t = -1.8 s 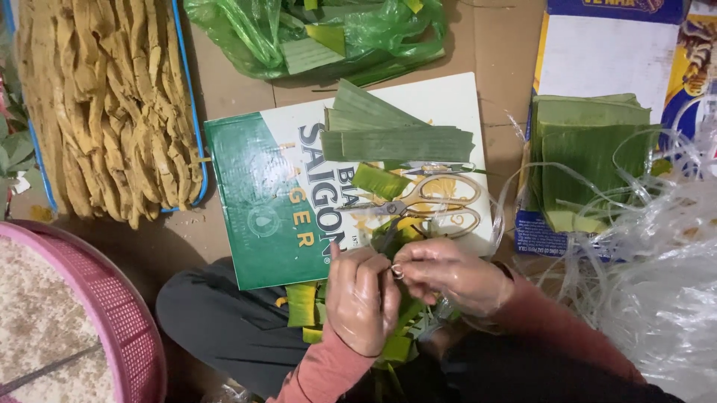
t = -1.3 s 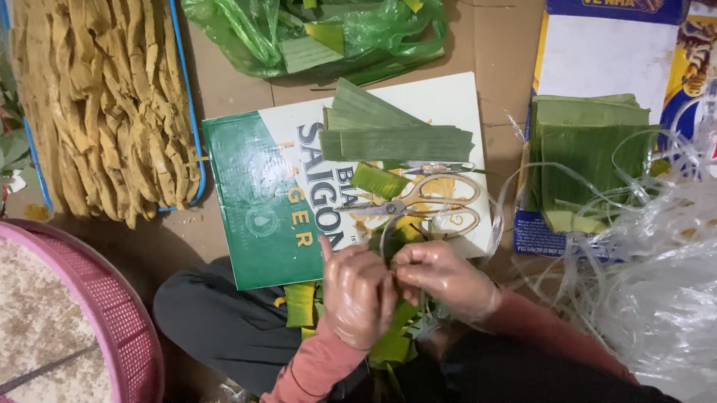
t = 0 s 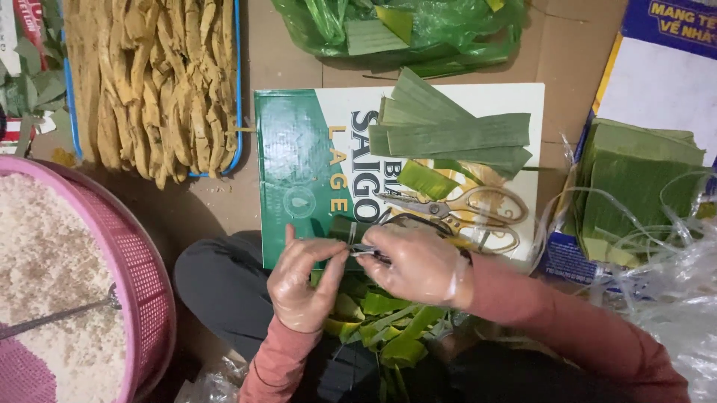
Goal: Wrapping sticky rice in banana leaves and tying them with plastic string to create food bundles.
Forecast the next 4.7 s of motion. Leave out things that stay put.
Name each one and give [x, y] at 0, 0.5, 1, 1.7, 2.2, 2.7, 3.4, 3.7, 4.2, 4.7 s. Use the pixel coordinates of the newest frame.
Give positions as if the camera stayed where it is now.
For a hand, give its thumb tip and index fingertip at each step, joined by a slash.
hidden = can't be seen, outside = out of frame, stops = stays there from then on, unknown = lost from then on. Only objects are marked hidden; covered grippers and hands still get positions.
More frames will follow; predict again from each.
banana leaf rice bundle: [350, 235] [348, 235] [347, 227] [358, 273] [380, 264] [394, 274] [291, 273] [299, 273] [367, 286] [410, 268]
gold-handled scissors: [457, 213] [457, 213] [449, 208] [478, 247] [437, 278] [434, 292] [473, 278] [431, 243] [477, 218] [465, 206]
yellow-green leaf scrap: [427, 179] [427, 179] [427, 179] [427, 179] [427, 179] [427, 179] [400, 276] [388, 277] hidden hidden
left hand: [345, 254]/[343, 248] [349, 280]/[351, 276] [396, 244]/[407, 217] [388, 301]/[367, 251] [386, 286]/[394, 271] [396, 305]/[408, 288] [325, 287]/[289, 229] [337, 285]/[318, 249] [406, 265]/[383, 234] [434, 258]/[418, 225]
right hand: [369, 257]/[371, 248] [374, 243]/[382, 242] [474, 223]/[473, 202] [480, 285]/[479, 255] [463, 334]/[452, 249] [439, 339]/[447, 280] [469, 286]/[476, 285] [538, 259]/[444, 258] [481, 250]/[489, 231] [477, 256]/[477, 226]

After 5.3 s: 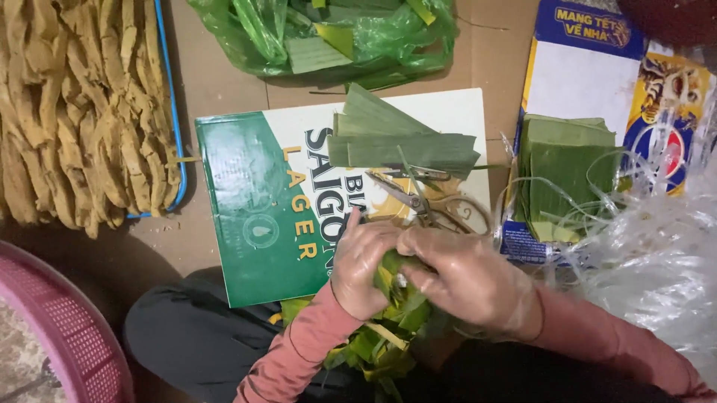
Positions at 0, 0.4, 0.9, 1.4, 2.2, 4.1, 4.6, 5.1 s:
banana leaf rice bundle: [400, 280] [380, 284] [391, 269] [390, 254] [388, 259] [390, 256] [389, 256] [372, 259]
banana leaf strip: [411, 151] [411, 151] [411, 151] [411, 151] [411, 151] [409, 198] [413, 180] [401, 269]
left hand: [399, 271]/[404, 243] [397, 256]/[392, 234] [417, 256]/[399, 234] [395, 258]/[398, 226] [387, 266]/[396, 248] [392, 263]/[384, 240] [391, 263]/[382, 240] [385, 264]/[376, 234]
right hand: [411, 272]/[400, 249] [444, 269]/[430, 247] [410, 264]/[395, 245] [406, 250]/[399, 227] [414, 265]/[388, 242] [437, 198]/[428, 195] [429, 206]/[441, 200] [411, 273]/[399, 254]

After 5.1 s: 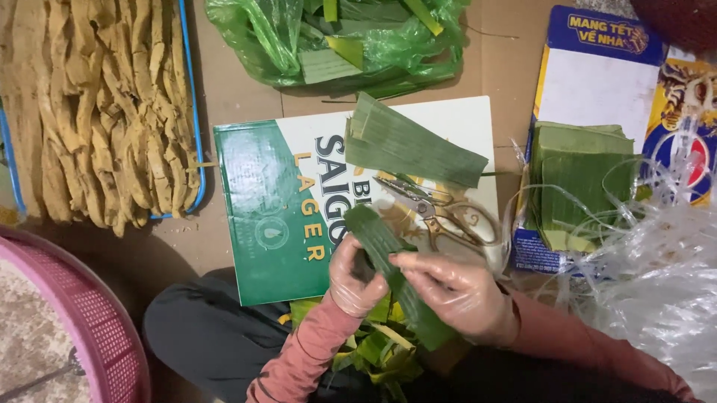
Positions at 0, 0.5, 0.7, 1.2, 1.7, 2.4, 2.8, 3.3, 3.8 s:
banana leaf rice bundle: [373, 265] [377, 261] [378, 262] [389, 262] [394, 269] [370, 264] [374, 258] [384, 255] [384, 255]
banana leaf strip: [423, 144] [423, 144] [423, 144] [423, 144] [414, 136] [381, 249] [375, 257] [380, 245] [383, 255]
left hand: [387, 271]/[377, 241] [388, 273]/[381, 250] [389, 273]/[382, 251] [390, 280]/[378, 220] [401, 284]/[401, 251] [373, 286]/[396, 249] [376, 279]/[403, 254] [369, 287]/[404, 248] [362, 249]/[377, 203]
right hand: [410, 279]/[397, 260] [407, 290]/[400, 257] [404, 294]/[401, 255] [399, 286]/[388, 245] [429, 184]/[436, 170] [418, 267]/[400, 249] [406, 291]/[391, 261] [406, 300]/[391, 251] [398, 281]/[381, 243]

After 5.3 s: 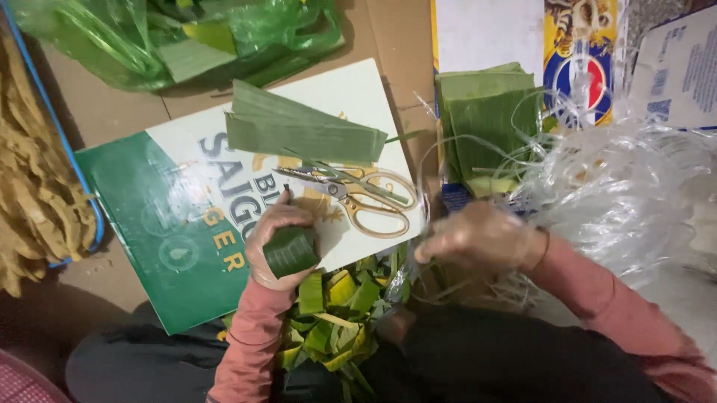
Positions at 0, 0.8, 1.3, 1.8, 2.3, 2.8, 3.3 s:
clear plastic string: [406, 269] [421, 276] [427, 128] [416, 131] [430, 110] [390, 147] [379, 122]
right hand: [436, 244]/[417, 244] [445, 258]/[437, 260] [518, 159]/[503, 86] [473, 130]/[470, 127] [417, 63]/[429, 70] [390, 94]/[392, 94] [396, 186]/[397, 187]

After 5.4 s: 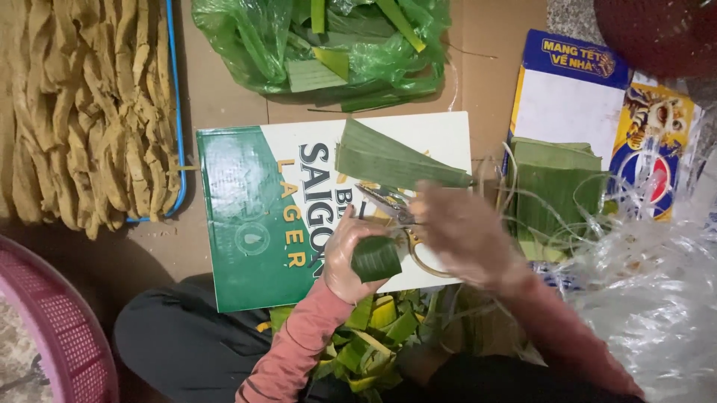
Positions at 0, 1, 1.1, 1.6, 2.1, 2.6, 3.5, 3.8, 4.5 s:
banana leaf rice bundle: [375, 257] [390, 231] [389, 227] [383, 229] [382, 227] [384, 226] [395, 244] [389, 245] [371, 248]
banana leaf strip: [375, 257] [390, 231] [389, 227] [383, 229] [382, 227] [384, 226] hidden hidden hidden
clear plastic string: [409, 226] [412, 232] [409, 236] [385, 254] [402, 235] [408, 229] [411, 258] [403, 253] [397, 285]
left hand: [404, 264]/[385, 232] [408, 233]/[390, 210] [408, 232]/[389, 209] [403, 249]/[384, 218] [405, 225]/[378, 212] [407, 231]/[378, 210] [414, 260]/[407, 234] [403, 270]/[396, 242] [413, 288]/[391, 265]
right hand: [422, 215]/[419, 205] [409, 238]/[413, 243] [414, 243]/[420, 243] [398, 272]/[394, 251] [424, 233]/[418, 207] [406, 245]/[403, 235] [405, 283]/[399, 280] [402, 265]/[398, 259] [393, 267]/[403, 278]

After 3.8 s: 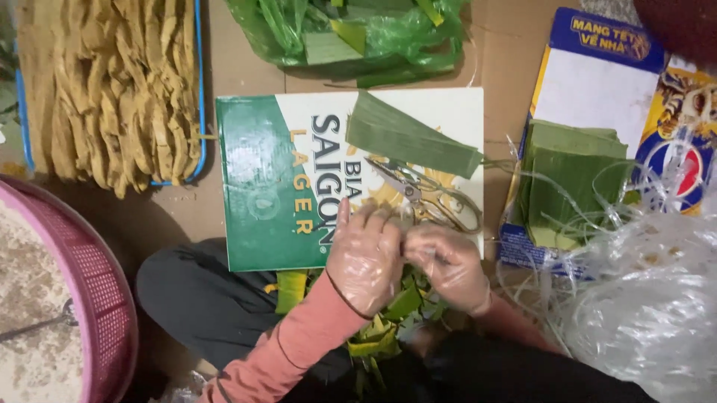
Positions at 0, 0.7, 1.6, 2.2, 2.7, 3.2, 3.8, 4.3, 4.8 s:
banana leaf rice bundle: [388, 224] [372, 227] [378, 232] [377, 228] [383, 229] [382, 225] [383, 234] [387, 229] [390, 226]
clear plastic string: [404, 235] [397, 266] [384, 274] [387, 238] [388, 237] [408, 245] [399, 226] [394, 228] [394, 248]
left hand: [403, 252]/[397, 223] [409, 268]/[390, 245] [374, 222]/[370, 225] [401, 249]/[395, 242] [390, 246]/[385, 239] [361, 230]/[362, 231] [388, 237]/[383, 235] [390, 240]/[386, 238] [394, 244]/[393, 239]
right hand: [403, 248]/[399, 241] [396, 250]/[404, 261] [419, 260]/[417, 266] [395, 254]/[389, 234] [395, 230]/[390, 240] [438, 248]/[435, 238] [392, 242]/[397, 236] [396, 242]/[399, 229] [401, 251]/[392, 257]

